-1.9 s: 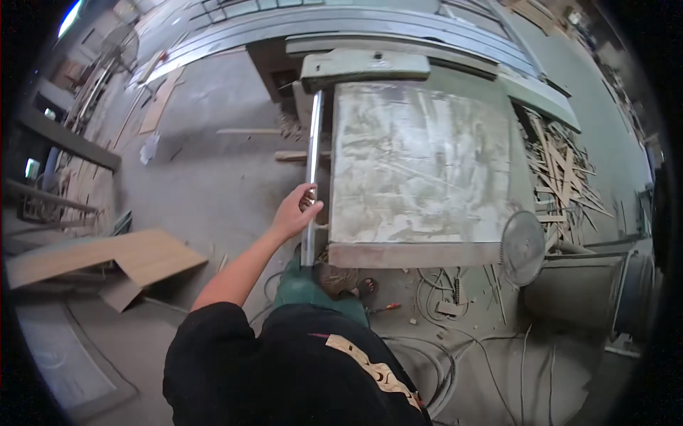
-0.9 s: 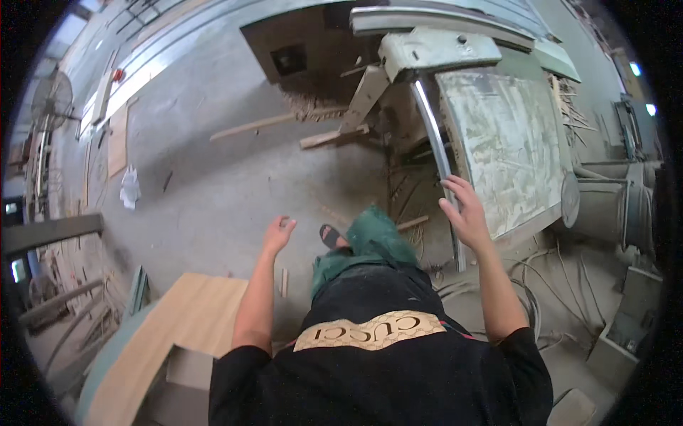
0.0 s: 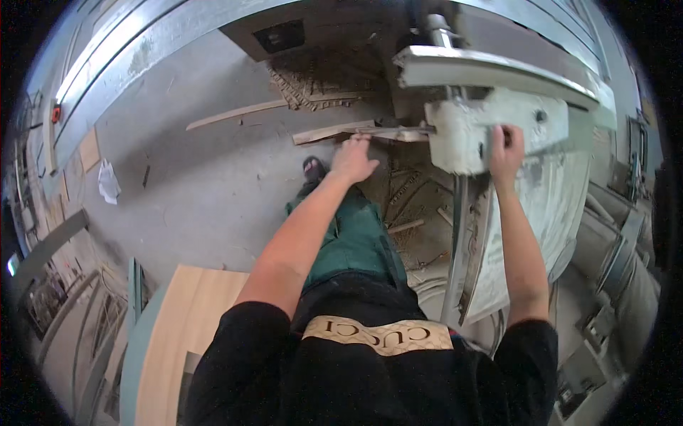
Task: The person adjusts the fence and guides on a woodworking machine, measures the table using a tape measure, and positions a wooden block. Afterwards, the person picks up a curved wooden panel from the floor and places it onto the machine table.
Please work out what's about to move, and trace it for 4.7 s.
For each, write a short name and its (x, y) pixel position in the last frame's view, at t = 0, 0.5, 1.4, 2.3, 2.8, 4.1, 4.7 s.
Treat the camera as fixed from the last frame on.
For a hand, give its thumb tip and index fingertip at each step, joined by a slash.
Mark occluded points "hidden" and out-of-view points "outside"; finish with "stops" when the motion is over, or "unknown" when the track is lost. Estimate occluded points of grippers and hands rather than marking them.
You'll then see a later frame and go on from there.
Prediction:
long white wooden board: (386, 134) (391, 136) (389, 134) (383, 131) (380, 134) (387, 133) (402, 140)
left hand: (375, 161)/(367, 135) (394, 144)/(403, 136) (389, 142)/(401, 132) (383, 146)/(398, 133) (400, 143)/(403, 142) (378, 144)/(392, 133) (393, 145)/(404, 132)
right hand: (499, 126)/(500, 127) (508, 140)/(509, 140) (503, 133)/(506, 134) (498, 132)/(501, 134) (512, 141)/(514, 142) (496, 129)/(500, 131) (391, 159)/(384, 157)

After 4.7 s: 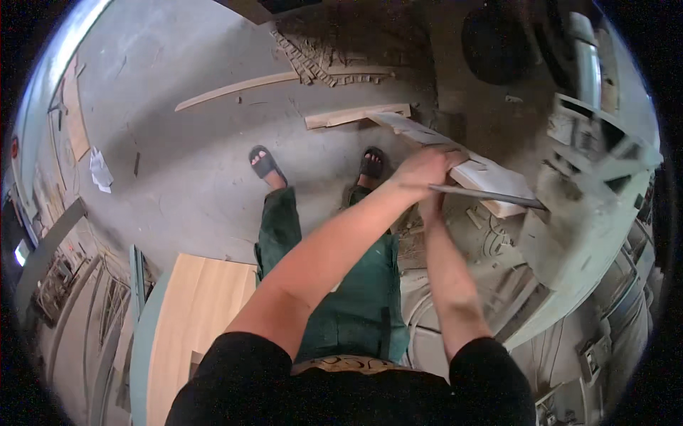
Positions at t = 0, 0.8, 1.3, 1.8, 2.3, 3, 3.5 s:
long white wooden board: (454, 158) (459, 174) (419, 209) outside (526, 384) (549, 295) hidden
left hand: (447, 172)/(463, 154) (466, 192)/(466, 174) (410, 234)/(433, 219) outside outside (182, 210)/(170, 208) (27, 168)/(27, 170)
right hand: (430, 172)/(421, 167) (484, 183)/(480, 174) (456, 217)/(439, 215) outside/(460, 391) (477, 389)/(469, 386) (551, 299)/(539, 290) (569, 279)/(570, 282)

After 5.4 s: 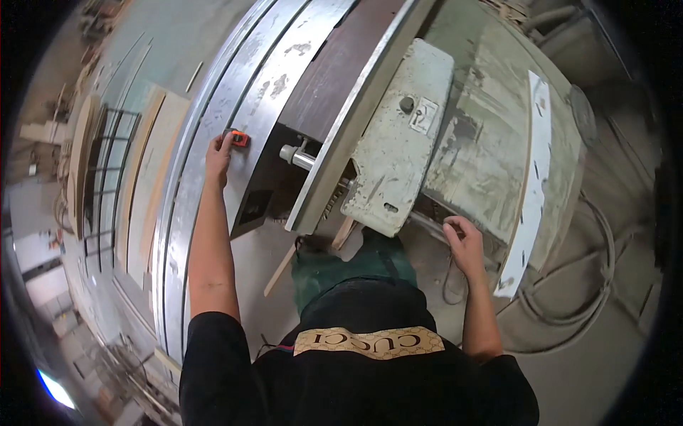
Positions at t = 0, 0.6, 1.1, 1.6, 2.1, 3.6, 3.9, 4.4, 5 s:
orange and black tape measure: (237, 140) (232, 160) (232, 160) (232, 160) (232, 160) (232, 160) (232, 160) (233, 166) (253, 158)
saw rip fence with pale green base: (386, 130) (386, 130) (410, 143) (404, 140) (407, 137) (406, 136) (411, 143) (387, 117) (387, 117)
left hand: (230, 132)/(225, 135) (293, 250)/(286, 252) (376, 244)/(370, 237) (370, 225)/(355, 220) (374, 214)/(356, 212) (376, 220)/(353, 217) (368, 243)/(360, 230) (237, 179)/(227, 152) (264, 176)/(263, 151)
right hand: (447, 225)/(449, 221) (463, 90)/(463, 86) (437, 47)/(446, 46) (439, 44)/(446, 44) (441, 42)/(445, 43) (442, 49)/(444, 48) (438, 51)/(441, 49) (390, 143)/(384, 124) (261, 159)/(259, 139)

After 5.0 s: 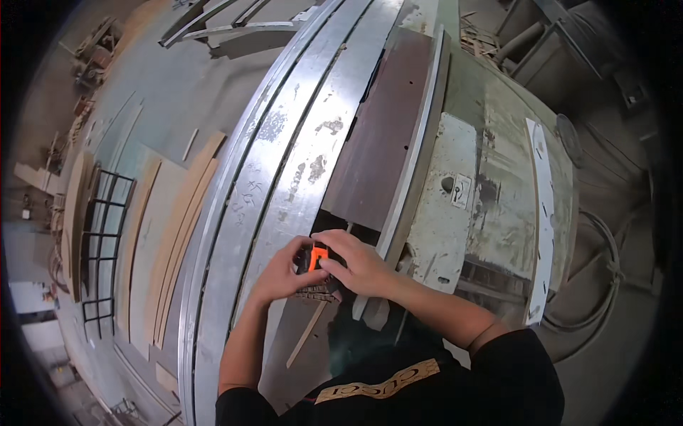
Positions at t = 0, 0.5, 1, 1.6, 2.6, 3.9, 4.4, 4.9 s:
orange and black tape measure: (314, 259) (300, 338) (268, 363) (209, 229) (268, 101) (290, 85) stops
left hand: (327, 275)/(316, 247) (305, 338)/(310, 319) (272, 339)/(271, 343) (219, 224)/(221, 232) (276, 103)/(270, 109) (297, 87)/(294, 89) stops
right hand: (327, 260)/(320, 239) (372, 326)/(373, 311) (439, 330)/(439, 323) (441, 147)/(444, 145) (429, 87)/(444, 86) (427, 91)/(444, 87) (424, 94)/(446, 84) (420, 100)/(434, 72)

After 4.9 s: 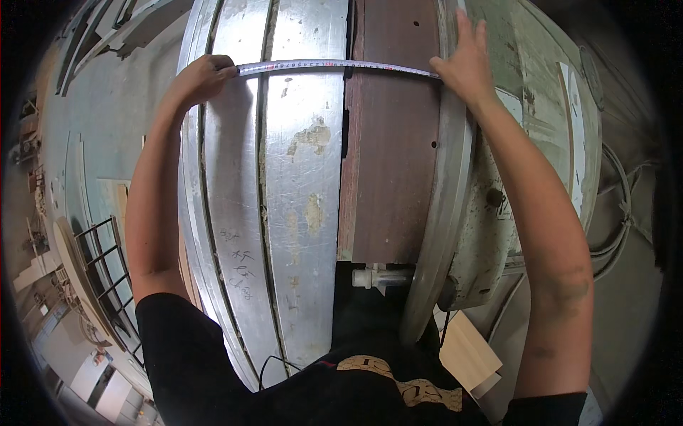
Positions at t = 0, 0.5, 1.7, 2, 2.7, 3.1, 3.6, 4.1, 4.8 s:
right hand: (438, 52)/(458, 9) (442, 72)/(437, 61) (444, 60)/(437, 57) stops

